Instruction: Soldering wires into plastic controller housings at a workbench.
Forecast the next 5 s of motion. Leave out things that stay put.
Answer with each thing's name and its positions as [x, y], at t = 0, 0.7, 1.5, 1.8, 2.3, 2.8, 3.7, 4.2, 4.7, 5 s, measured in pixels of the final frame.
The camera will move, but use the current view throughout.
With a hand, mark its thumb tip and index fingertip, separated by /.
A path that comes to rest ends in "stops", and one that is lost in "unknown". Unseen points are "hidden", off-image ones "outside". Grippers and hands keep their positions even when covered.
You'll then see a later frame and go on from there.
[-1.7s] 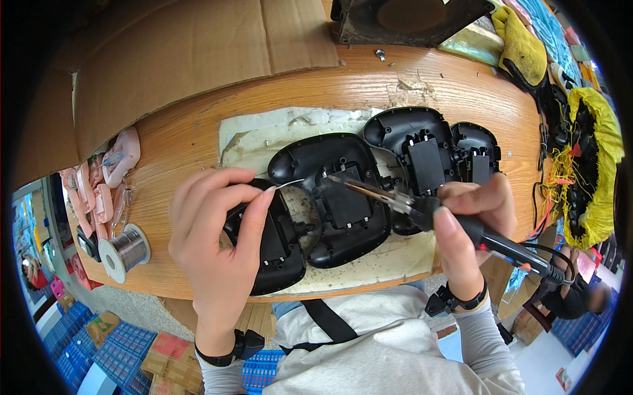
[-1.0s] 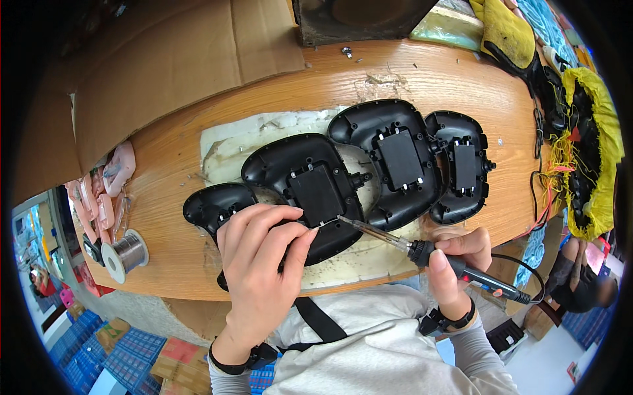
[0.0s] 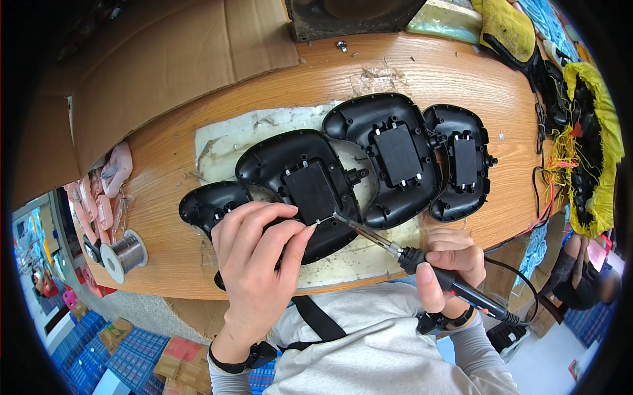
soldering iron: [417, 263] [498, 223] [431, 263] [459, 246] [465, 243] [476, 241] [475, 250] [469, 250] [451, 251] [431, 251]
strand of solder wire: [323, 220] [282, 200] [317, 216] [317, 213] [333, 206] [336, 201] hidden hidden [291, 214] [322, 220]
left hand: [299, 231]/[294, 230] [253, 220]/[245, 217] [289, 218]/[288, 217] [294, 224]/[290, 216] [321, 223]/[319, 205] [313, 220]/[314, 202] [310, 238]/[332, 228] [317, 234]/[333, 226] [265, 225]/[265, 221] [300, 226]/[297, 223]
right hand: [412, 264]/[435, 257] [512, 225]/[518, 224] [426, 266]/[452, 256] [461, 249]/[484, 239] [467, 245]/[487, 237] [478, 243]/[499, 235] [475, 251]/[499, 241] [470, 252]/[495, 243] [450, 252]/[475, 241] [426, 249]/[450, 242]

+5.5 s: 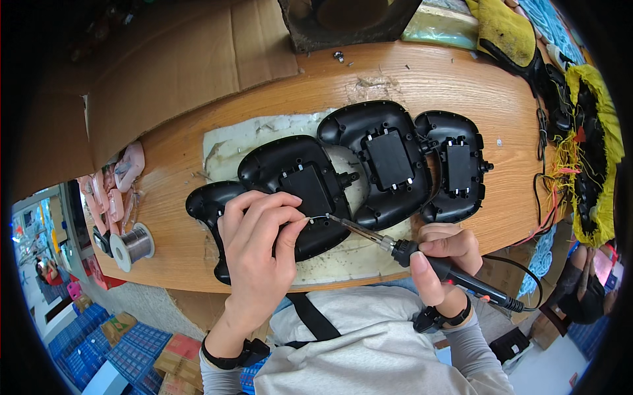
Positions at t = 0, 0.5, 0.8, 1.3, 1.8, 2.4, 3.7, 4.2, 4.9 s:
soldering iron: [410, 255] [408, 255] [406, 255] [475, 225] [456, 177] [448, 172] [494, 215] [472, 225] [469, 226]
strand of solder wire: [315, 217] [318, 218] [317, 219] [336, 183] [358, 143] [358, 139] [365, 175] [397, 184] hidden
left hand: [297, 222]/[291, 220] [298, 222]/[294, 221] [298, 223]/[294, 222] [255, 193]/[257, 184] [337, 150]/[331, 146] [340, 145]/[333, 142] [342, 181]/[341, 178] [377, 188]/[377, 182] unknown
right hand: [407, 253]/[430, 249] [404, 253]/[426, 249] [403, 255]/[423, 250] [491, 225]/[502, 223] [465, 171]/[479, 177] [455, 164]/[469, 172] [505, 217]/[516, 217] [480, 222]/[489, 224] [476, 221]/[484, 224]

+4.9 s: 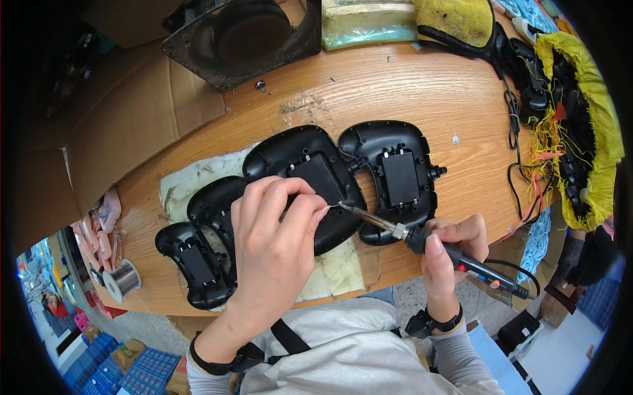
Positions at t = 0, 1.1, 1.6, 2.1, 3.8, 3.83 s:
soldering iron: [420, 240] [467, 196] [459, 192] [457, 191] [468, 245] [468, 245]
strand of solder wire: hidden [375, 153] [376, 154] [376, 153] [405, 203] [405, 203]
right hand: [426, 235]/[440, 235] [482, 188]/[487, 196] [469, 184]/[479, 193] [468, 183]/[478, 193] [478, 243]/[485, 242] [478, 243]/[484, 242]

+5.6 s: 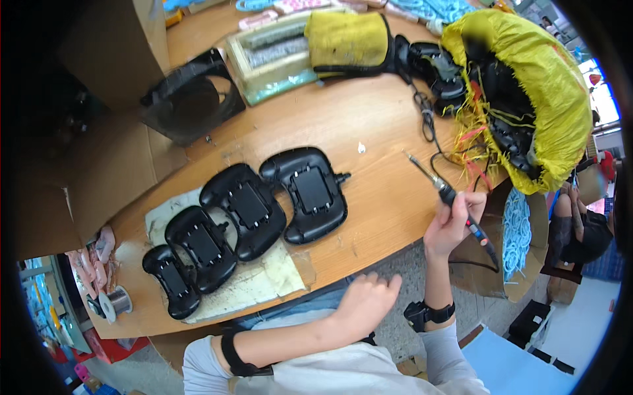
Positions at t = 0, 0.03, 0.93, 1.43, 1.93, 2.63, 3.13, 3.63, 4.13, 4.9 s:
soldering iron: [448, 196] [447, 195] [448, 186] [441, 202] [440, 207] [450, 200] [453, 195] [449, 198] [452, 194] [454, 192]
red circuit board with joysticks: hidden hidden hidden hidden hidden hidden hidden hidden [109, 146] [104, 196]
left hand: [379, 298]/[385, 287] [382, 298]/[387, 288] [141, 260]/[141, 249] [94, 116]/[82, 113] [95, 116]/[83, 111] [84, 164]/[70, 156] [84, 161]/[70, 151] [84, 168]/[71, 156] [106, 166]/[102, 141] [113, 213]/[91, 195]
right hand: [459, 194]/[463, 201] [457, 195]/[462, 201] [459, 187]/[455, 196] [442, 192]/[442, 200] [441, 196]/[442, 204] [462, 202]/[458, 211] [465, 196]/[461, 205] [461, 198]/[457, 210] [463, 194]/[459, 205] unknown

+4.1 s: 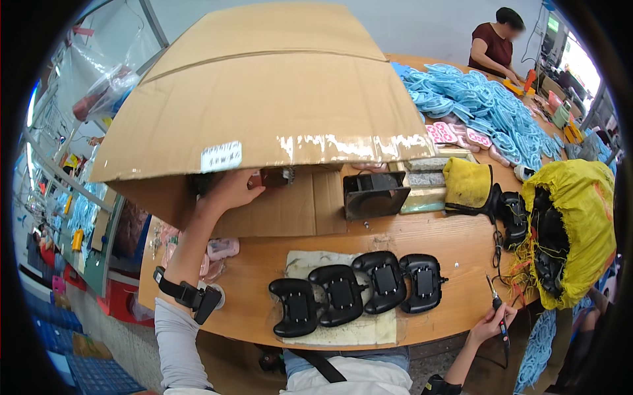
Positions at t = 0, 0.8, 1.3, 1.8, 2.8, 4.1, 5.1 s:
soldering iron: [497, 304] [500, 303] [501, 302] [504, 301] [483, 301] [460, 302] [455, 304]
red and green circuit board with wires: hidden hidden [219, 230] [234, 286] [262, 297] [250, 310] [257, 313]
red circuit board with joysticks: [272, 178] [253, 214] stops
left hand: [260, 191]/[261, 168] [247, 229]/[235, 203] [225, 239]/[218, 219] [236, 294]/[229, 295] [261, 291]/[260, 270] [249, 325]/[238, 312] [258, 301]/[260, 288]

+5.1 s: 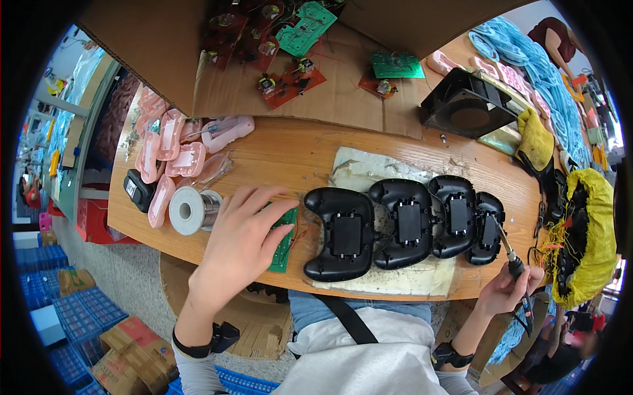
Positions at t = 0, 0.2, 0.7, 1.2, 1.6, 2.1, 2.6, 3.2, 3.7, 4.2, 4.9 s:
soldering iron: [516, 268] [516, 269] [515, 265] [518, 267] [518, 263] [509, 266] [429, 256] [421, 247] [408, 249] [399, 249] [398, 247]
red and green circuit board with wires: [280, 242] [275, 245] [265, 255] [252, 251] [267, 245] [281, 259] [293, 265] stops
left hand: [282, 223]/[289, 201] [288, 230]/[293, 203] [279, 248]/[273, 225] [268, 239]/[267, 234] [277, 235]/[272, 227] [286, 214]/[289, 211] [302, 214]/[304, 208] [314, 223]/[315, 214] stops
right hand: [528, 270]/[522, 276] [529, 270]/[523, 276] [527, 267]/[523, 273] [532, 267]/[525, 274] [532, 265]/[525, 269] [525, 267]/[522, 263] [434, 262]/[447, 250] [428, 251]/[443, 240] [410, 250]/[425, 243] [401, 249]/[417, 245] [399, 245]/[414, 241]

